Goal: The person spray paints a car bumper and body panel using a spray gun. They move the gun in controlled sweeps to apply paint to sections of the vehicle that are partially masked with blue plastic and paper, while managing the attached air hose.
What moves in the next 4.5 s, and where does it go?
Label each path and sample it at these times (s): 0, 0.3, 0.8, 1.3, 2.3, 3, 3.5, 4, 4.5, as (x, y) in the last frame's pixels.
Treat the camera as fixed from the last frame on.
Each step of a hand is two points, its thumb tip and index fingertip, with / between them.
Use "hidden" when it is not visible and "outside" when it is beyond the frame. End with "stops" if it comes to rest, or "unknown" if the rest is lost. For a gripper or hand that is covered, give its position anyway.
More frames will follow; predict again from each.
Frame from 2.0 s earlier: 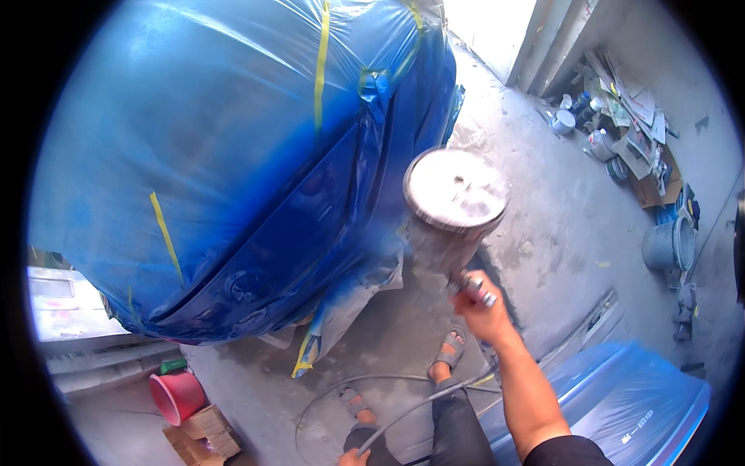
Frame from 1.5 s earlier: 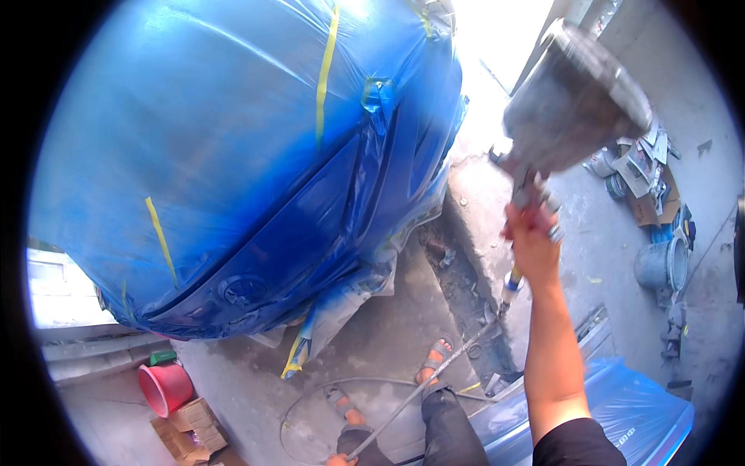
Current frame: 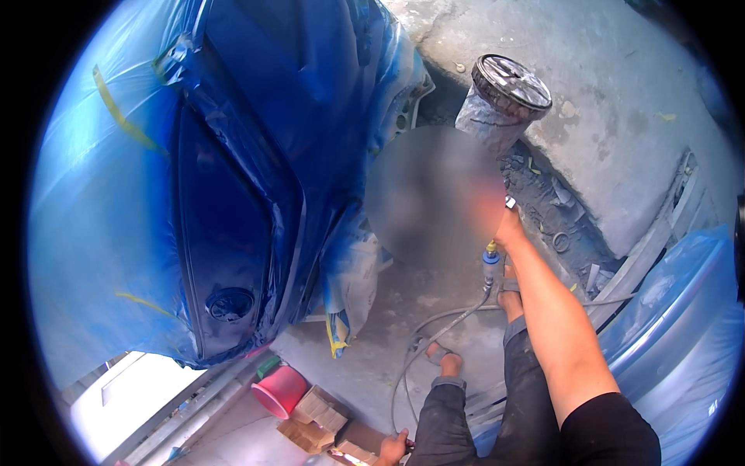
paint spray gun with cup: (495, 128) (438, 208) (501, 67) (464, 135) (473, 184) (485, 69) (462, 79) outside outside
gray air hose: (416, 355) (415, 365) (420, 326) (452, 306) (478, 276) (484, 211) (475, 214) (475, 196) (466, 161)
left hand: (405, 431)/(408, 443) (404, 424)/(407, 438) (417, 396)/(420, 416) (434, 376)/(439, 393) (487, 283)/(483, 298) (492, 274)/(489, 290) (489, 274)/(486, 291) (486, 266)/(488, 282) (477, 248)/(482, 266)
right hand: (466, 205)/(471, 204) (438, 250)/(440, 244) (490, 138)/(495, 140) (487, 196)/(473, 182) (483, 152)/(453, 144) (506, 109)/(493, 104) (498, 116)/(485, 111) (480, 27)/(480, 24) outside

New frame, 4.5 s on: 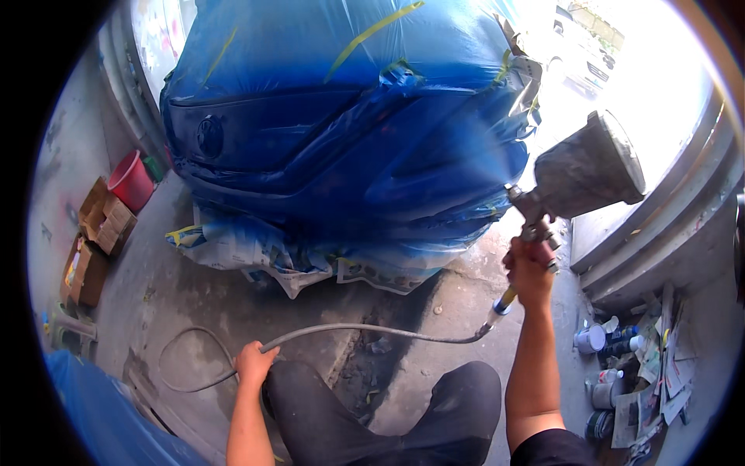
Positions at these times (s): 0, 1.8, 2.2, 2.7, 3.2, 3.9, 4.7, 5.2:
paint spray gun with cup: (562, 186) (658, 104) (494, 196) (649, 177) (550, 226) (503, 202) (473, 205) (590, 209)
gray air hose: (349, 326) (336, 391) (289, 423) (403, 411) outside (341, 457) (370, 459) (397, 440)
left hand: (279, 349)/(265, 357) (207, 424)/(204, 430) (189, 435)/(182, 434) outside outside outside outside outside
right hand: (517, 239)/(515, 246) (609, 154)/(605, 166) (457, 261)/(450, 247) (628, 201)/(620, 205) (529, 281)/(522, 266) (477, 263)/(470, 271) (473, 272)/(475, 263) (569, 261)/(561, 257)

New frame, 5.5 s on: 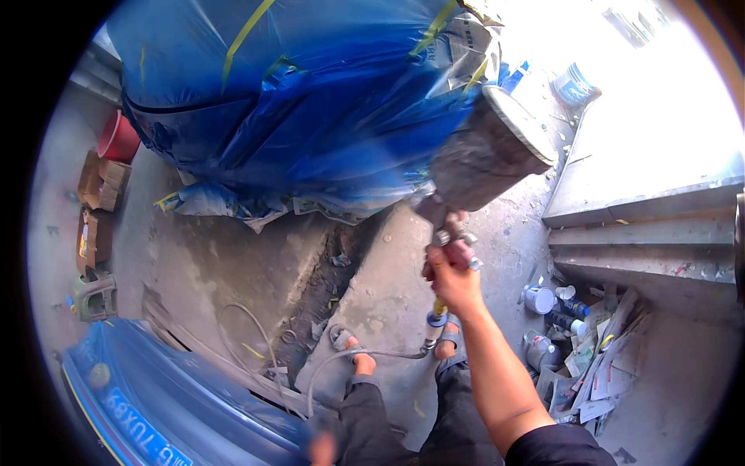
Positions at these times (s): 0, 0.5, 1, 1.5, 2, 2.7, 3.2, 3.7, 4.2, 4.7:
paint spray gun with cup: (471, 175) (539, 205) (540, 238) (408, 278) (492, 237) (415, 235) (428, 226) (490, 218) (430, 225) (502, 217)
gray air hose: (335, 355) (383, 332) (401, 325) (364, 352) (384, 322) (310, 326) (322, 325) (344, 313) (342, 319) (356, 308)
left hand: (325, 432)/(329, 439) (373, 419)/(368, 424) (386, 416)/(374, 409) (372, 421)/(365, 415) (372, 392)/(365, 382) (296, 376)/(288, 370) (304, 372)/(298, 367) (313, 367)/(308, 362) (309, 369)/(305, 366) (314, 365)/(310, 361)
right hand: (430, 250)/(434, 230) (502, 242)/(504, 242) (495, 254)/(500, 243) (402, 292)/(403, 269) (461, 259)/(471, 252) (386, 268)/(386, 269) (400, 260)/(399, 251) (458, 234)/(457, 238) (408, 258)/(408, 256) (470, 234)/(470, 238)

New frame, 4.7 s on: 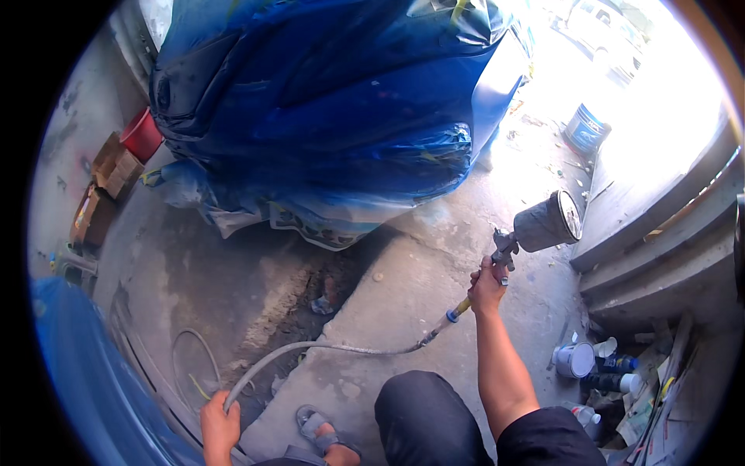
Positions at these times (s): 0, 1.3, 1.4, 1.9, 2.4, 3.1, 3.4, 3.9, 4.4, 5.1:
paint spray gun with cup: (530, 231) (448, 233) (476, 247) (360, 233) (361, 283) (573, 190) (575, 188) (551, 175) (535, 187) (556, 166)
gray air hose: (314, 344) (270, 370) (270, 371) (217, 369) (275, 398) (423, 379) (429, 355) (440, 321) (421, 306) (440, 294)
left hand: (235, 405)/(231, 398) (207, 436)/(202, 429) (206, 435)/(202, 428) (194, 429)/(190, 424) (239, 463)/(235, 460) outside (454, 465)/outside (413, 388)/(396, 401) (398, 346)/(380, 354) (411, 355)/(394, 366)
right hand: (488, 257)/(488, 264) (406, 269)/(407, 275) (431, 278)/(431, 282) (321, 275)/(325, 273) (331, 345)/(330, 328) (562, 220)/(561, 229) (570, 218)/(556, 215) (541, 204)/(541, 212) (528, 218)/(527, 226) (544, 191)/(543, 200)

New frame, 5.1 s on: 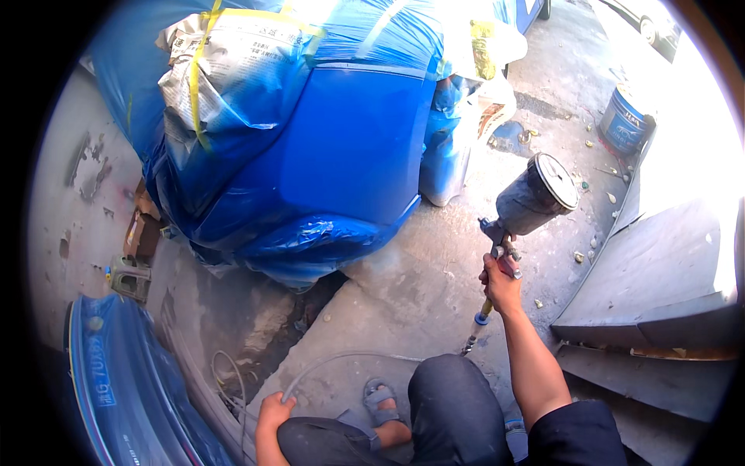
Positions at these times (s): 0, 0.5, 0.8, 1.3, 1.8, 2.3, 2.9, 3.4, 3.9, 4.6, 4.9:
paint spray gun with cup: (519, 212) (531, 200) (518, 209) (550, 175) (475, 206) (572, 136) (593, 97) (402, 303) (613, 30) (598, 56) (555, 73)
gray air hose: (349, 353) (362, 354) (358, 356) (371, 346) (354, 332) (372, 329) (383, 392) (353, 433) (402, 414) (441, 412) (436, 414)
left hand: (295, 400)/(286, 402) (301, 400)/(293, 400) (301, 399)/(292, 399) (305, 396)/(297, 395) (304, 391)/(295, 387) (309, 392)/(302, 391) outside outside outside outside outside
right hand: (487, 255)/(489, 264) (498, 251)/(504, 248) (486, 266)/(492, 257) (513, 229)/(518, 232) (435, 282)/(441, 277) (526, 197)/(524, 203) (549, 188)/(550, 193) (346, 395)/(349, 355) (578, 108)/(578, 139) (590, 96)/(590, 122) (561, 100)/(552, 120)

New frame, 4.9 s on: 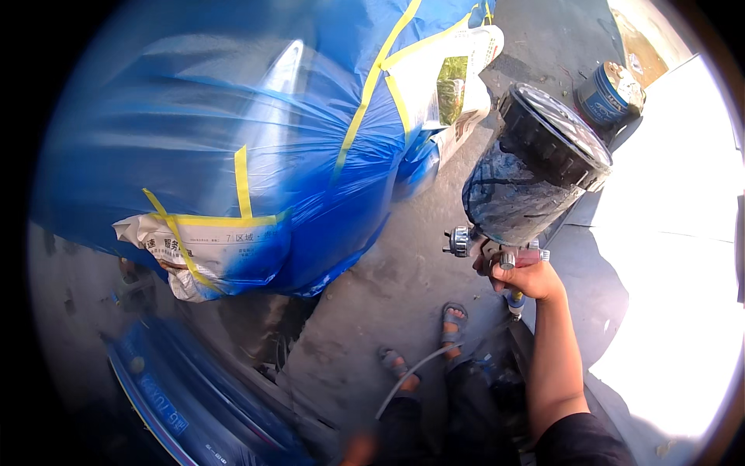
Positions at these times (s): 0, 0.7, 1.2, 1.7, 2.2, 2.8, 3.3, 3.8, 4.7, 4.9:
paint spray gun with cup: (512, 204) (542, 129) (468, 152) (451, 168) (531, 140) (557, 185) (469, 311) (481, 339) (446, 416) (433, 437)
gray air hose: (421, 362) (445, 344) (467, 315) (467, 318) (444, 321) (418, 327) (414, 371) (410, 384) (389, 405) (388, 404)
left hand: (369, 441)/(368, 436) (361, 431)/(361, 424) (417, 392)/(415, 390) (425, 388)/(425, 386) (402, 411)/(394, 409) (374, 425)/(374, 417) (368, 426)/(365, 421) (367, 441)/(365, 436) (354, 453)/(355, 450) (349, 447)/(348, 445)
right hand: (496, 266)/(490, 258) (532, 184)/(524, 179) (486, 189)/(489, 194) (473, 199)/(474, 194) (519, 169)/(513, 173) (518, 213)/(518, 204) (458, 324)/(462, 314) (455, 354)/(460, 346) (412, 421)/(416, 412) (400, 435)/(403, 429)

